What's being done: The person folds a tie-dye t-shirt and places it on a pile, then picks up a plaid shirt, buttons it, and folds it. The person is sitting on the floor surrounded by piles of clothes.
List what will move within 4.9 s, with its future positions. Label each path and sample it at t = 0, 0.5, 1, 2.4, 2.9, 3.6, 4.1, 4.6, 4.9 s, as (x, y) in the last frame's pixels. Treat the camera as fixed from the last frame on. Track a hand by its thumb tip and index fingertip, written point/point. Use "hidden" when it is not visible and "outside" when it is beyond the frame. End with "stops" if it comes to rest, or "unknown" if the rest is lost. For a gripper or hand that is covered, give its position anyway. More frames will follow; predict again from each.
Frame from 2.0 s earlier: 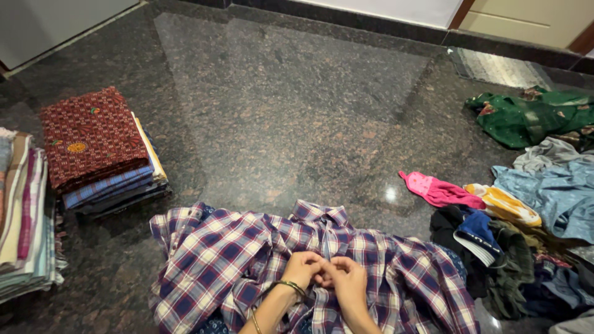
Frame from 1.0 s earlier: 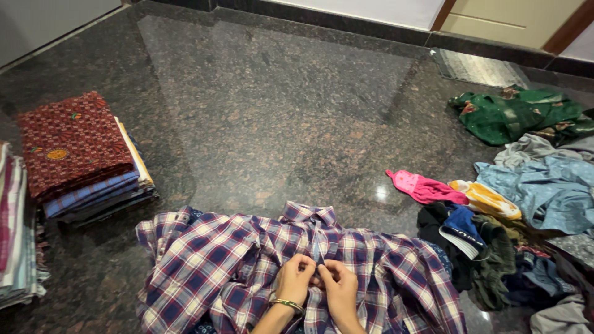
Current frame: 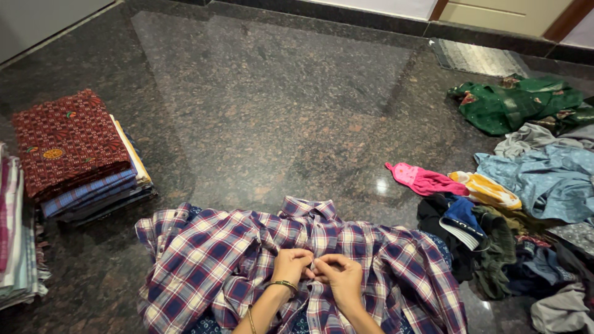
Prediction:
purple plaid shirt: (303, 272) (307, 268) (305, 265) (310, 217) (341, 147) (336, 73) (323, 153) (314, 227) (311, 228)
left hand: (310, 257)/(314, 258) (315, 255)/(315, 257) (313, 252)/(315, 256) (256, 147)/(248, 141) (224, 30)/(222, 5) outside (232, 46)/(207, 16) (321, 258)/(317, 246) (308, 278)/(307, 253)
right hand: (319, 262)/(318, 261) (319, 263)/(319, 260) (318, 262)/(321, 258) (368, 167)/(372, 167) (513, 43)/(522, 22) (569, 16)/(534, 31) (440, 83)/(451, 82) (325, 245)/(335, 235) (339, 258)/(340, 242)

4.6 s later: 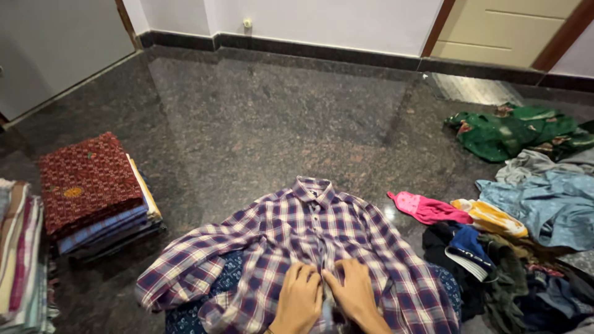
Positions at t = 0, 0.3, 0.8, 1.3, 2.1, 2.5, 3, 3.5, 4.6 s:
purple plaid shirt: (316, 260) (312, 261) (317, 281) (310, 295) (311, 292) (312, 292) (312, 292) (312, 291) (309, 282)
left hand: (323, 291)/(319, 279) (311, 312)/(310, 286) (306, 284)/(313, 275) (309, 260)/(311, 259) (310, 284)/(309, 284) (306, 275)/(305, 279) (310, 280)/(308, 286) (310, 285)/(312, 287) (311, 278)/(311, 283)
right hand: (327, 278)/(337, 267) (342, 291)/(341, 274) (370, 262)/(357, 258) (318, 290)/(330, 281) (319, 284)/(320, 285) (322, 281)/(322, 285) (321, 285)/(324, 286) (319, 287)/(321, 290) (316, 286)/(316, 286)

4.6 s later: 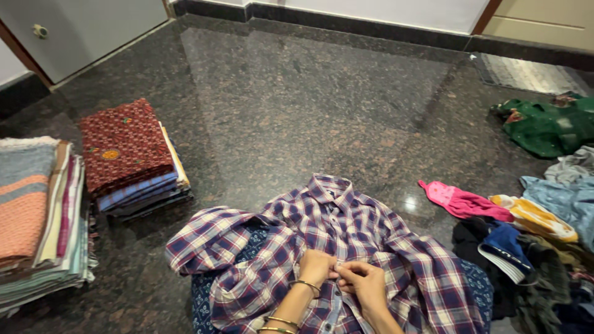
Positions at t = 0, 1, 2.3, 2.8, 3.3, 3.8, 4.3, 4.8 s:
purple plaid shirt: (334, 263) (336, 263) (333, 265) (330, 264) (331, 253) (339, 231) (338, 250) (340, 252)
left hand: (336, 259)/(336, 263) (338, 261)/(338, 265) (275, 200)/(267, 199) (329, 255)/(319, 252) (329, 246)/(323, 244) (314, 186)/(315, 161) (328, 261)/(332, 251) (337, 256)/(335, 253)
right hand: (342, 267)/(341, 267) (346, 266)/(345, 266) (389, 247)/(395, 246) (335, 253)/(330, 249) (351, 231)/(382, 204) (375, 170)/(386, 152) (349, 266)/(352, 252) (345, 254)/(345, 258)

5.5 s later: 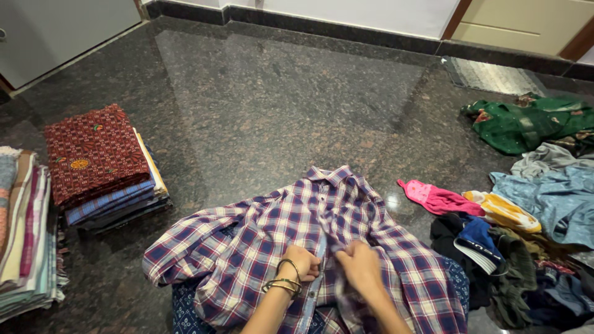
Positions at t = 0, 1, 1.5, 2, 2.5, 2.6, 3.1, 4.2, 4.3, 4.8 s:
right hand: (339, 252)/(347, 254) (326, 265)/(327, 263) (324, 267)/(324, 263) (329, 263)/(327, 265) (327, 268)/(327, 267) (329, 267)/(329, 265) (333, 264)/(331, 264) (330, 264)/(327, 265) (327, 264)/(325, 264) (320, 268)/(322, 268)

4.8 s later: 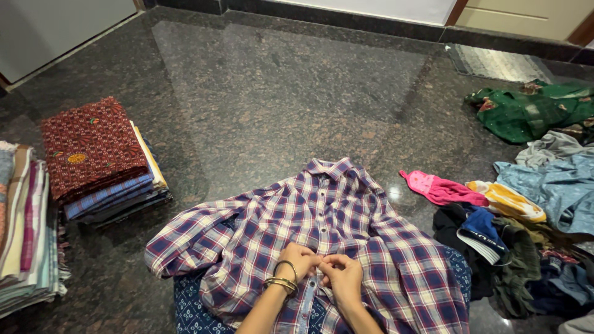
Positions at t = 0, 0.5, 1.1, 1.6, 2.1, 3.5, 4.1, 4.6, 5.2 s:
left hand: (317, 257)/(316, 261) (317, 252)/(316, 255) (322, 249)/(315, 257) (274, 226)/(260, 218) (313, 217)/(306, 212) (308, 262)/(305, 260) (309, 278)/(304, 273) (316, 275)/(312, 278) (311, 272)/(309, 277)
right hand: (319, 262)/(321, 261) (322, 261)/(325, 259) (329, 258)/(329, 256) (348, 238)/(352, 235) (347, 225)/(353, 220) (327, 282)/(335, 259) (331, 261)/(340, 258) (331, 273)/(329, 276) (332, 275)/(335, 278)

